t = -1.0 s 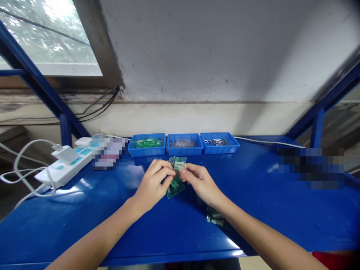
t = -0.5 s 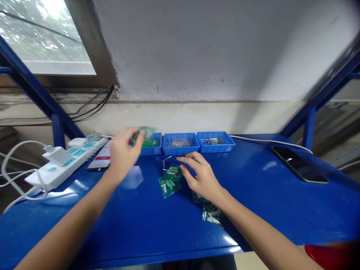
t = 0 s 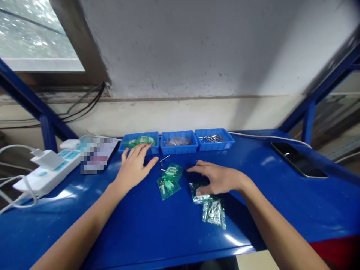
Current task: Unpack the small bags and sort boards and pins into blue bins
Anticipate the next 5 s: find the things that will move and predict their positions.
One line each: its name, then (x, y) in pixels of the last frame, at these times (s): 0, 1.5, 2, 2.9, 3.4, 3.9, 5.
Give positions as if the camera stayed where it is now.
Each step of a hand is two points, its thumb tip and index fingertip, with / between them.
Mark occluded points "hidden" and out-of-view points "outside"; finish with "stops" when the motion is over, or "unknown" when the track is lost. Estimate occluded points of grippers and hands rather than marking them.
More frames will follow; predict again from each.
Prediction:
small green parts bag: (199, 193) (167, 165) (146, 141) hidden hidden hidden hidden
small green parts bag: (214, 212) (214, 212) (214, 212) (188, 158) (179, 164) (174, 182) (146, 140)
left hand: (156, 158)/(153, 147) (161, 157)/(164, 159) (202, 206)/(200, 181) (151, 146)/(149, 138) (150, 155)/(153, 153) (161, 175)/(167, 172) (157, 154)/(154, 146)
right hand: (196, 192)/(186, 171) (177, 178)/(168, 173) (193, 159)/(189, 154) (191, 156)/(195, 149) (186, 168)/(183, 173) (180, 180)/(175, 181) (179, 173)/(175, 166)

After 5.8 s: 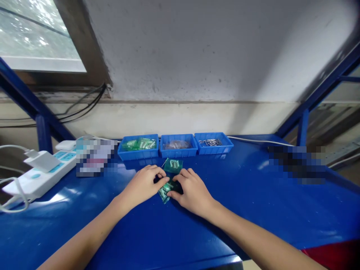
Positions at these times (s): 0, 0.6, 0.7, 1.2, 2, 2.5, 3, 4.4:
small green parts bag: (167, 191) (173, 173) (174, 170) (172, 171) (125, 129) (143, 143) hidden hidden
small green parts bag: (173, 165) (173, 165) (173, 165) (173, 165) (173, 165) (174, 166) (162, 173) (174, 170)
left hand: (167, 178)/(165, 178) (167, 179)/(173, 183) (172, 182)/(174, 180) (169, 178)/(174, 174) (126, 138)/(127, 134) (141, 154)/(138, 145) (166, 167)/(167, 173) (166, 175)/(173, 174)
right hand: (169, 194)/(174, 183) (181, 166)/(178, 173) (180, 170)/(179, 170) (178, 173)/(175, 178) (177, 180)/(172, 173) (179, 173)/(179, 169) (173, 185)/(167, 180) (182, 177)/(180, 175)

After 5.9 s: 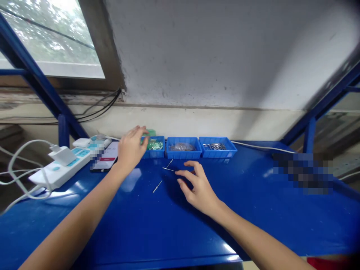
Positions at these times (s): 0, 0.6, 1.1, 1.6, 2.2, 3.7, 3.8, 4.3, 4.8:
thin metal pin: (157, 186) (157, 186) hidden hidden (166, 178) hidden hidden hidden hidden
thin metal pin: (168, 169) (169, 174) (178, 177) (177, 173) hidden hidden hidden hidden hidden
thin metal pin: (170, 163) (170, 163) (170, 163) (170, 163) (170, 163) (171, 166) (175, 169) (176, 175) (179, 175)
left hand: (149, 140)/(149, 137) (166, 172)/(167, 173) (174, 173)/(175, 180) (174, 172)/(174, 179) (163, 178)/(164, 182) (167, 166)/(168, 168) (167, 168)/(169, 172) (171, 171)/(175, 174) (174, 172)/(174, 181)
right hand: (182, 180)/(176, 176) (193, 173)/(193, 176) (181, 178)/(179, 179) (185, 172)/(185, 177) (183, 174)/(181, 163) (200, 160)/(202, 158) (189, 169)/(188, 163) (183, 176)/(182, 177) (183, 176)/(182, 179)

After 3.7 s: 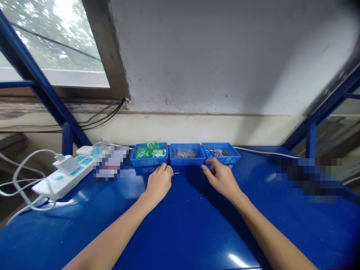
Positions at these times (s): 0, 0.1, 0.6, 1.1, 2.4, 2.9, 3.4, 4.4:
thin metal pin: (175, 173) (179, 177) (182, 183) (185, 183) hidden (199, 165) (197, 165) hidden
blue plastic bin: (187, 154) (187, 154) (187, 154) (187, 154) (187, 154) (187, 154) (187, 154) (186, 177)
blue plastic bin: (220, 153) (220, 153) (220, 153) (220, 153) (220, 153) (220, 153) (220, 153) (234, 170)
bunch of clear bags: (186, 154) (186, 154) (186, 154) (186, 154) (186, 154) (186, 154) (186, 154) (185, 177)
bunch of metal pins: (217, 152) (217, 152) (217, 152) (217, 152) (217, 152) (217, 152) (217, 152) (231, 171)
left hand: (171, 173)/(173, 176) (172, 176)/(174, 180) (176, 179)/(181, 182) (180, 180)/(180, 190) (177, 166)/(181, 167) (190, 162)/(194, 163) (191, 167)/(195, 172) (169, 177)/(177, 175)
right hand: (205, 167)/(206, 165) (194, 177)/(193, 171) (189, 185)/(188, 185) (189, 185)/(188, 188) (211, 164)/(213, 154) (211, 157)/(204, 158) (202, 167)/(201, 168) (245, 174)/(249, 168)

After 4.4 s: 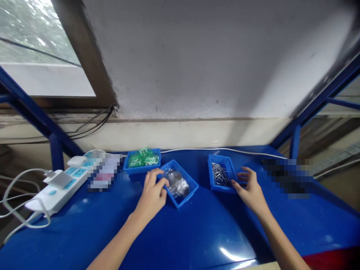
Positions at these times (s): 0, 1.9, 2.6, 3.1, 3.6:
blue plastic bin: (178, 183) (180, 179) (168, 155) (183, 151) (184, 154)
blue plastic bin: (223, 174) (210, 179) (212, 178) (222, 152) (215, 152)
bunch of metal pins: (220, 175) (203, 186) stops
left hand: (161, 187)/(168, 184) (177, 199)/(175, 179) (171, 164)/(159, 150) (176, 147)/(167, 142) (175, 151)/(169, 145)
right hand: (231, 179)/(236, 172) (227, 207)/(240, 186) (224, 195)/(220, 181) (237, 152)/(237, 153) (227, 149)/(226, 147)

